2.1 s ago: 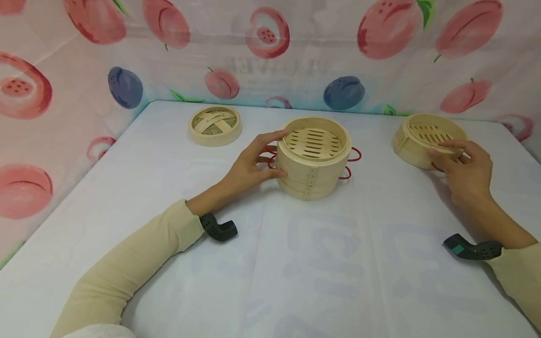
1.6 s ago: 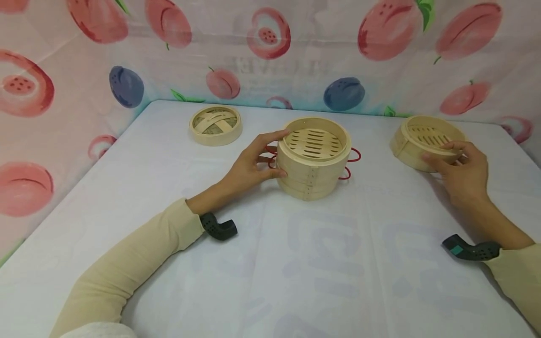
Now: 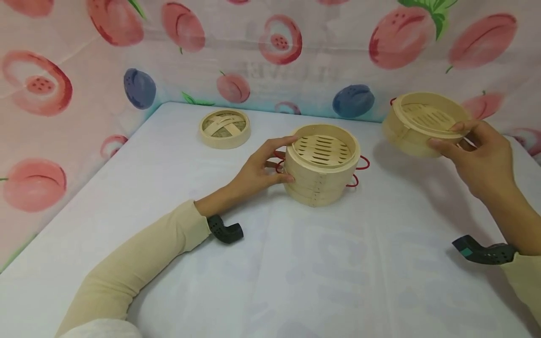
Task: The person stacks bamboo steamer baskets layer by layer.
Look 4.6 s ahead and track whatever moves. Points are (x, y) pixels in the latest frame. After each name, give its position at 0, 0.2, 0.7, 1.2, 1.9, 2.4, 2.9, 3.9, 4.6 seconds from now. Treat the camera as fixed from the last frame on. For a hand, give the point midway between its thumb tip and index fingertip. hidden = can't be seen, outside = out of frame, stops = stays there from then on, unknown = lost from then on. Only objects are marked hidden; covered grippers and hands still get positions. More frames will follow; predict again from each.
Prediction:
bamboo steamer basket with red handles: (426, 125) (423, 121) (407, 111) (391, 112) (369, 122) (363, 123) (359, 124) (349, 124) (344, 125)
right hand: (440, 136) (439, 132) (428, 124) (414, 124) (393, 130) (388, 132) (385, 133) (378, 132) (372, 133)

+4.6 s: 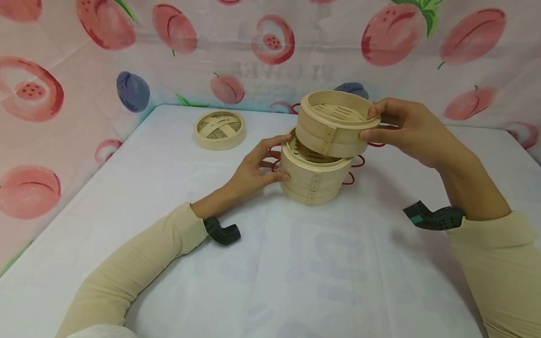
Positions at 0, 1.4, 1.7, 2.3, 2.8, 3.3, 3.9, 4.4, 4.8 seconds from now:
bamboo steamer basket with red handles: (337, 123) (329, 127) (329, 126) (327, 127) stops
right hand: (365, 130) (358, 134) (357, 133) (355, 135) (358, 135) (358, 136) (355, 138) (356, 138) (356, 128)

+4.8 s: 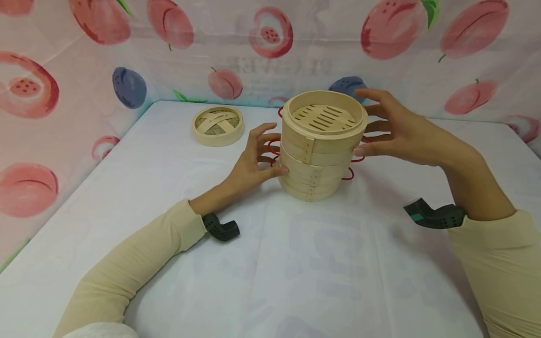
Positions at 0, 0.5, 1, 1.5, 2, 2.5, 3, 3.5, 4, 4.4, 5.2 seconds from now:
left hand: (281, 148) (279, 141) (277, 138) (276, 138) stops
right hand: (356, 123) (352, 124) (352, 122) (353, 123) (353, 124) (352, 124) (354, 124) (356, 123) (357, 114) (355, 109) (352, 109)

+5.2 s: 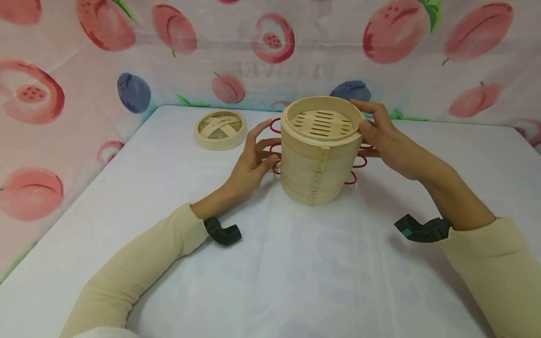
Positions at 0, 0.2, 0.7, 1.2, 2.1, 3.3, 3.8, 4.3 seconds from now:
woven bamboo steamer lid: (221, 130) (221, 130) (221, 130) (221, 130) (222, 130) (231, 130) (231, 129) (239, 98)
left hand: (276, 139) (270, 134) (214, 111) (215, 127) (218, 126) (221, 140) (221, 136) (223, 114)
right hand: (354, 113) (356, 112) (361, 115) stops

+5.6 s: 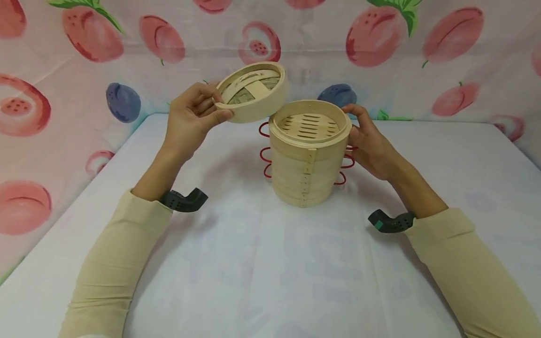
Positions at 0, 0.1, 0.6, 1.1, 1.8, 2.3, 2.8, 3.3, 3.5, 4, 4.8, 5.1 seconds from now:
woven bamboo steamer lid: (251, 92) (255, 93) (272, 94) (284, 101) (295, 104) (302, 106) (305, 109) (308, 109) (309, 108) (310, 108) stops
left hand: (227, 108) (230, 108) (244, 106) (257, 110) (265, 111) (269, 114) (273, 115) stops
right hand: (346, 120) (347, 120) (346, 120) (346, 120) (347, 118) (347, 111) (350, 106) (349, 104) (349, 101) (350, 102) (351, 108) (351, 108)

